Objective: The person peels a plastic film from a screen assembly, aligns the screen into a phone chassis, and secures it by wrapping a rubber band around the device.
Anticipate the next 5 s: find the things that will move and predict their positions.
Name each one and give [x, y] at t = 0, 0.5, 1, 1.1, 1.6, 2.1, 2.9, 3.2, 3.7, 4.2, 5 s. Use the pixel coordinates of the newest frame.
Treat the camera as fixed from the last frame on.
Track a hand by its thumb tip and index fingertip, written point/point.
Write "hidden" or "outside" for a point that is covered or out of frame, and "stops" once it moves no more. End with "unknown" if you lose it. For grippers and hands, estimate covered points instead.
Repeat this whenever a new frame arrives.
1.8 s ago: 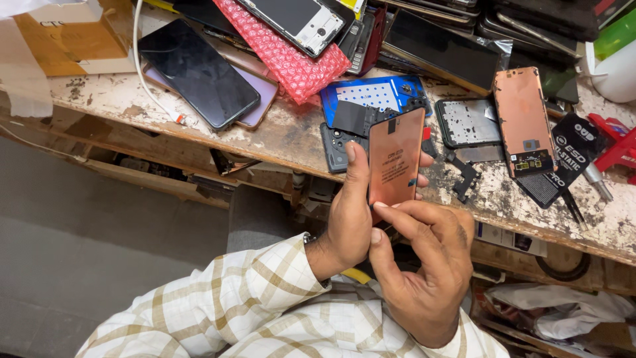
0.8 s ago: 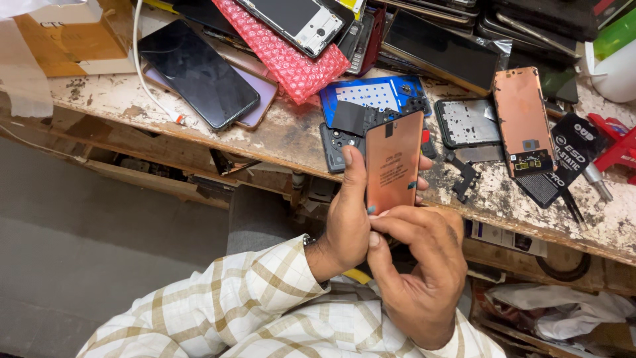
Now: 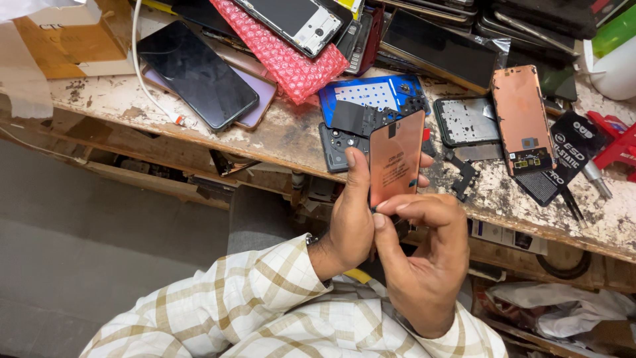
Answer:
copper-backed screen assembly: [396, 167] [391, 166] [384, 169] [382, 170] [388, 217] [392, 220] [388, 213] [394, 207] stops
clear plastic film: [396, 167] [391, 166] [384, 167] [382, 168] [389, 205] [393, 209] [395, 199] [400, 197] [399, 207] [402, 193] [402, 194]
left hand: [343, 151]/[418, 152] [343, 159]/[408, 146] [336, 155]/[397, 140] [334, 150]/[398, 139] [346, 156]/[420, 173] [351, 163]/[421, 176] [347, 160]/[409, 172] [356, 150]/[411, 182] [356, 148]/[424, 165] [359, 155]/[414, 180] [367, 161]/[414, 175]
right hand: [379, 217]/[402, 211] [378, 227]/[404, 227] [373, 234]/[394, 236] [367, 237]/[389, 239] [438, 171]/[453, 136] [450, 171]/[451, 161] [425, 182]/[436, 182] [419, 206]/[429, 206] [417, 228]/[429, 230] [427, 211]/[461, 201] [415, 201]/[422, 195]

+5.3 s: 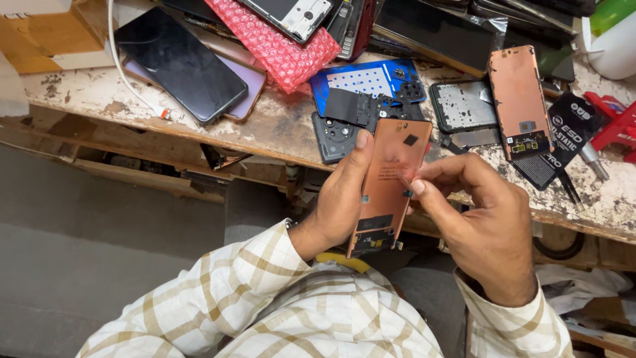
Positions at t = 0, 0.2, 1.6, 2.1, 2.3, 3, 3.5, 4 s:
copper-backed screen assembly: [390, 186] [391, 186] [389, 171] [389, 170] [387, 169] [396, 169] [395, 176] [395, 184]
clear plastic film: [396, 175] [398, 177] [392, 164] [395, 165] [393, 164] [406, 167] [406, 161] [427, 162]
left hand: [358, 138]/[412, 153] [364, 138]/[414, 149] [360, 123]/[414, 136] [361, 124]/[416, 132] [361, 116]/[420, 130] [372, 117]/[424, 126] [369, 123]/[418, 132] [372, 128]/[422, 145]
right hand: [420, 185]/[427, 177] [418, 182]/[429, 169] [405, 194]/[418, 188] [411, 189]/[433, 162] [409, 190]/[417, 171] [427, 186]/[420, 176] [448, 165]/[436, 151] [472, 152]/[459, 138]

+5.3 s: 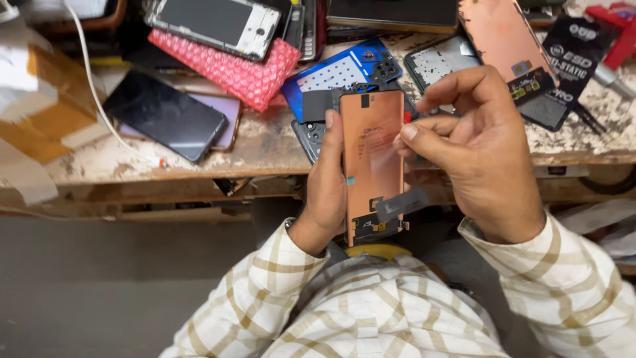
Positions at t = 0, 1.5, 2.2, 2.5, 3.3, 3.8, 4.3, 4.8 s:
copper-backed screen assembly: [375, 166] [372, 165] [362, 159] [361, 157] [363, 161] [360, 174] [372, 181] [385, 173]
clear plastic film: [390, 159] [385, 165] [382, 144] [380, 142] [366, 150] [371, 164] [385, 175] [395, 170]
left hand: [326, 116]/[392, 117] [327, 123]/[380, 116] [311, 110]/[380, 108] [306, 106]/[381, 110] [312, 109]/[373, 108] [318, 136]/[367, 137] [331, 134]/[386, 134] [347, 130]/[400, 117]
right hand: [411, 129]/[437, 94] [390, 131]/[396, 113] [381, 110]/[393, 83] [381, 125]/[394, 84] [378, 110]/[369, 98] [397, 157]/[395, 127] [413, 150]/[409, 135] [421, 131]/[417, 125]

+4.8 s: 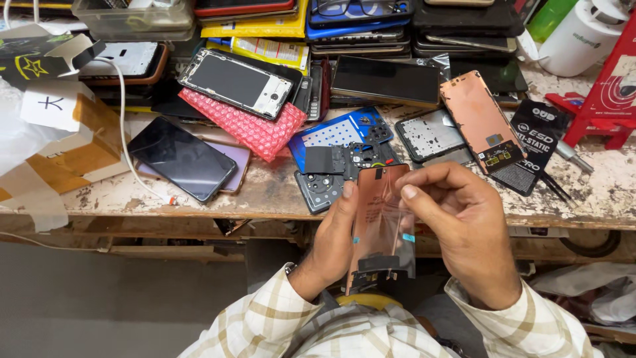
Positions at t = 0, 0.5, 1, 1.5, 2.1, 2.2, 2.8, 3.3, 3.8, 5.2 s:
copper-backed screen assembly: [378, 227] [378, 226] [372, 212] [369, 205] [364, 199] [364, 199] [357, 197] [354, 199] [350, 206] [361, 198]
clear plastic film: [387, 225] [377, 229] [357, 242] [343, 271] [351, 339] [361, 345] [437, 345] [508, 199] [511, 164] [522, 150]
left hand: [345, 186]/[392, 177] [345, 180]/[386, 177] [335, 161]/[387, 167] [328, 156]/[383, 156] [322, 154]/[382, 151] [321, 154]/[380, 149] [310, 148]/[373, 145] [308, 150]/[369, 146] [305, 152]/[370, 152] [311, 154]/[373, 147]
right hand: [410, 191]/[407, 185] [395, 220]/[392, 209] [413, 229]/[411, 225] [422, 278]/[423, 275] [451, 352]/[449, 341] [473, 357]/[463, 356] outside/[558, 349] [552, 169]/[563, 163] [554, 127]/[572, 119] [447, 208]/[452, 190]

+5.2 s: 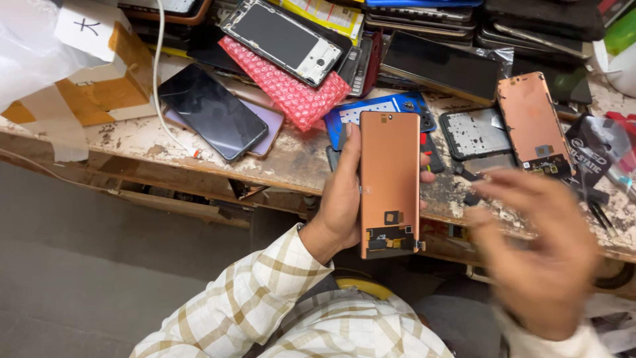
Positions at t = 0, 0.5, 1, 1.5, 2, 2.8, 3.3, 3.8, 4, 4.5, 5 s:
copper-backed screen assembly: [390, 184] [401, 168] [390, 166] [382, 168] [390, 199] [408, 217] [423, 210] [505, 187] [498, 183] [493, 191] [492, 195]
black and silver phone chassis: [281, 40] [281, 40] [281, 40] [281, 40] [281, 40] [281, 40] [281, 40] [281, 40] [281, 40] [281, 36] [278, 5]
left hand: [348, 129]/[411, 134] [361, 150]/[406, 129] [360, 162]/[377, 128] [334, 150]/[373, 125] [335, 147]/[418, 142] [355, 149]/[446, 165] [353, 150]/[441, 151] [297, 118]/[308, 88] [241, 58]/outside [232, 58]/outside [251, 23]/outside
right hand: [483, 210]/[493, 192] [388, 213]/[400, 200] [385, 219]/[390, 212] [384, 246]/[390, 232] [452, 211]/[431, 204] [470, 246]/[379, 218] [474, 238]/[386, 217] [525, 197]/[470, 184] [519, 199]/[467, 184] [517, 195]/[461, 187] [518, 220]/[464, 187]

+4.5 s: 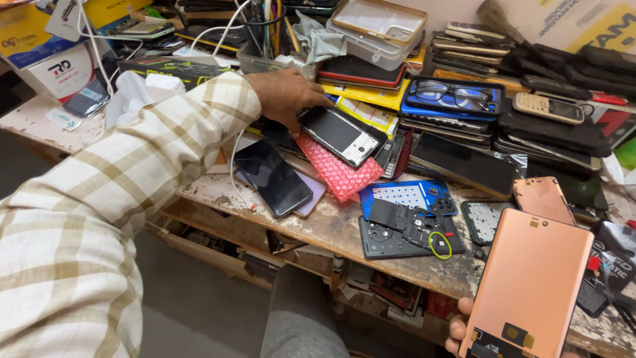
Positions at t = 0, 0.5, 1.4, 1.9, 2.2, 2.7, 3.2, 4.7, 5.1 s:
copper-backed screen assembly: [526, 290] [524, 294] [535, 272] [490, 291] [467, 315] [466, 330] [515, 278] [452, 266] [420, 282]
black and silver phone chassis: [336, 132] [338, 113] [347, 100] [361, 295] [357, 343] outside [360, 299] [402, 276] [405, 281]
left hand: [294, 143]/[340, 105] [314, 121]/[329, 77] [317, 78]/[328, 34] [318, 258]/[362, 201] [315, 305]/[360, 249] outside/[380, 301] [353, 324]/[372, 249] [412, 327]/[399, 228] [407, 326]/[405, 241]
right hand: [552, 298]/[492, 281] [555, 326]/[494, 282] [579, 326]/[523, 256] [547, 356]/[463, 285] outside/[429, 308] outside/[427, 327] [511, 340]/[499, 276] [428, 349]/[458, 284] outside/[432, 293]

